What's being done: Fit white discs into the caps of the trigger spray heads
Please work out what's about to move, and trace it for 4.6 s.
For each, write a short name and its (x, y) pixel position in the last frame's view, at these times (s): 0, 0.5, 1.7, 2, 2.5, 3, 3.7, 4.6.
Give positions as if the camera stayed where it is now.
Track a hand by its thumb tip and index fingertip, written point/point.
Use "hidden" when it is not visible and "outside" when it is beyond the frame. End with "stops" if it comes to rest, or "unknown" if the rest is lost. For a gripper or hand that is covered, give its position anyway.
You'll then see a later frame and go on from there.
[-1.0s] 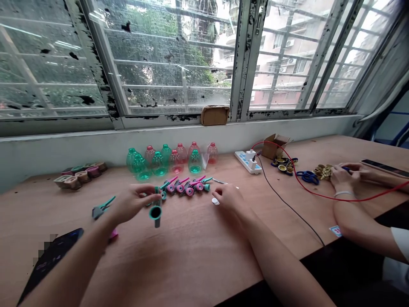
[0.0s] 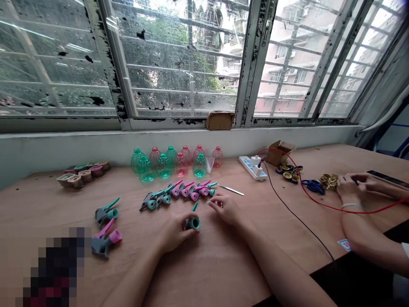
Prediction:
teal and grey trigger spray head: (192, 222) (191, 218) (192, 220) (193, 221) (193, 220) (193, 219) (193, 217) (151, 202)
small white disc: (210, 203) (197, 214) (196, 220) (196, 221) (196, 220) (196, 219) (195, 217) (153, 204)
left hand: (197, 232)/(198, 222) (195, 226)/(200, 217) (199, 228)/(202, 219) (200, 227)/(203, 220) (199, 226)/(204, 217) (198, 226)/(202, 219) (198, 225)/(201, 215) (148, 196)/(156, 187)
right hand: (210, 202)/(209, 206) (198, 215)/(198, 212) (198, 221)/(197, 221) (198, 221)/(196, 222) (199, 220)/(197, 220) (199, 221)/(197, 223) (204, 210)/(203, 214) (211, 202)/(211, 205)

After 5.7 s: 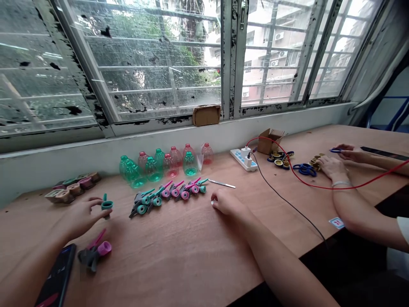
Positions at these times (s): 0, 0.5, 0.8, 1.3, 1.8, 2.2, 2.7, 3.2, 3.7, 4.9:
teal and grey trigger spray head: (105, 206) (176, 218) (176, 220) (178, 225) stops
small white disc: (212, 203) (206, 206) (192, 214) (184, 217) (186, 222) stops
left hand: (113, 208)/(109, 207) (181, 223)/(181, 220) (181, 226)/(183, 220) (181, 230)/(186, 221) (181, 231)/(188, 223) (183, 230)/(188, 224) stops
right hand: (215, 204)/(212, 202) (208, 206)/(205, 205) (189, 216)/(192, 214) (182, 222)/(184, 218) (182, 224)/(184, 220) (182, 224)/(182, 220) (182, 226)/(185, 223) (183, 226)/(182, 225) stops

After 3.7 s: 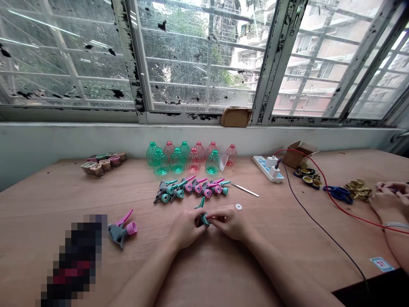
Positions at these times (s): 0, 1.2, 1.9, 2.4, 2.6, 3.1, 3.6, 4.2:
teal and grey trigger spray head: (203, 218) (204, 218) (203, 219) (167, 190) (167, 189) (170, 188) (176, 187) (176, 186)
small white disc: (206, 219) (207, 218) (208, 219) (192, 205) (186, 199) (173, 188) (179, 187) (179, 187)
left hand: (205, 225)/(209, 220) (203, 225)/(208, 219) (203, 225)/(210, 220) (173, 198)/(178, 188) (165, 196)/(170, 185) (167, 191)/(170, 181) (174, 193)/(176, 186) (155, 195)/(145, 195)
right hand: (210, 220)/(204, 220) (209, 220)/(206, 220) (210, 220)/(208, 219) (237, 212)/(236, 206) (238, 211)/(235, 208) (236, 209)/(234, 207) stops

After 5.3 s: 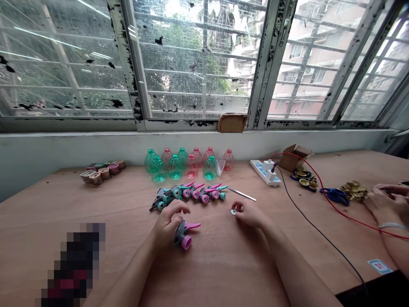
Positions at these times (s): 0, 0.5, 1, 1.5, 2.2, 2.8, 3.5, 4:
pink and grey trigger spray head: (183, 235) (194, 232) (198, 231) (196, 227) (198, 225) (198, 226) (198, 226) (196, 218)
small white disc: (233, 211) (232, 212) (220, 215) (215, 221) (205, 226) (205, 227) (204, 226) (199, 218)
left hand: (183, 218)/(189, 216) (197, 223)/(200, 226) (198, 240)/(206, 231) (197, 232)/(204, 225) (204, 230)/(206, 223) (203, 231)/(207, 224) (202, 230)/(206, 223) (195, 222)/(202, 214)
right hand: (237, 214)/(233, 212) (235, 214)/(234, 213) (221, 218)/(219, 215) (213, 224)/(217, 222) (205, 227)/(204, 226) (205, 226)/(202, 225) (205, 226)/(201, 227) (209, 219)/(206, 217)

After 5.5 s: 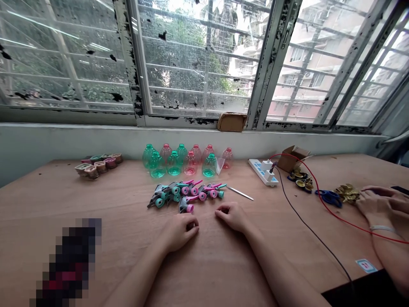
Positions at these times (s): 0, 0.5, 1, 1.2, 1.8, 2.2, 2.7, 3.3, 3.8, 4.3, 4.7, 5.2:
pink and grey trigger spray head: (186, 206) (186, 206) (186, 206) (186, 206) (186, 206) (186, 206) (188, 208) (192, 207) (201, 212) (200, 210) (196, 207) (197, 206)
metal tweezers: (240, 193) (240, 193) (240, 193) (240, 193) (240, 193) (237, 193) (239, 191) (210, 212) (214, 215) (213, 214) (209, 210) (208, 207)
small white disc: (191, 208) (191, 208) (191, 208) (191, 208) (191, 209) (191, 209) (191, 209) (194, 209) (203, 215) (200, 212) (198, 207) (199, 205)
left hand: (197, 229)/(197, 232) (198, 227)/(198, 231) (198, 227)/(198, 230) (198, 227)/(198, 231) (196, 225)/(199, 224) (193, 219)/(199, 213) (183, 214)/(193, 206) (192, 214)/(199, 206) (198, 218)/(206, 214) (199, 216)/(204, 211) (200, 212)/(201, 207) (202, 212)/(202, 202)
right hand: (217, 212)/(216, 215) (216, 216)/(215, 217) (216, 215)/(215, 217) (216, 215)/(215, 217) (226, 199)/(226, 196) (236, 198)/(237, 192) (240, 193)/(238, 192) (211, 213)/(208, 215) (214, 216)/(218, 223) (211, 215)/(214, 224) (209, 212)/(210, 218) (207, 208)/(204, 216)

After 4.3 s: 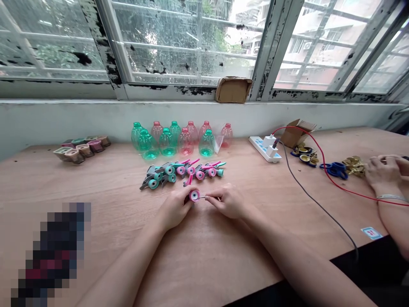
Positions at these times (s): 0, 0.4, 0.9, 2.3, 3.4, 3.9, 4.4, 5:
pink and grey trigger spray head: (193, 194) (189, 191) (189, 191) (191, 193) (127, 185) (120, 189) stops
teal and grey trigger spray head: (219, 171) (219, 171) (219, 171) (219, 171) (221, 171) (223, 172) (194, 206) (199, 207)
metal tweezers: (208, 197) (204, 193) (203, 190) (265, 184) hidden hidden (206, 192) (211, 203)
small white disc: (194, 195) (191, 190) (192, 188) hidden (261, 188) stops
left hand: (194, 199)/(199, 194) (195, 195)/(195, 190) (197, 195)/(197, 184) (196, 198)/(199, 182) (128, 184)/(129, 182) (188, 195)/(189, 176) (198, 211)/(205, 200) (200, 212)/(208, 201)
right hand: (207, 198)/(210, 206) (205, 194)/(206, 200) (202, 191)/(199, 199) (263, 184)/(261, 190) (217, 175)/(220, 169) (218, 178)/(219, 170) (205, 196)/(203, 195) (219, 203)/(220, 208)

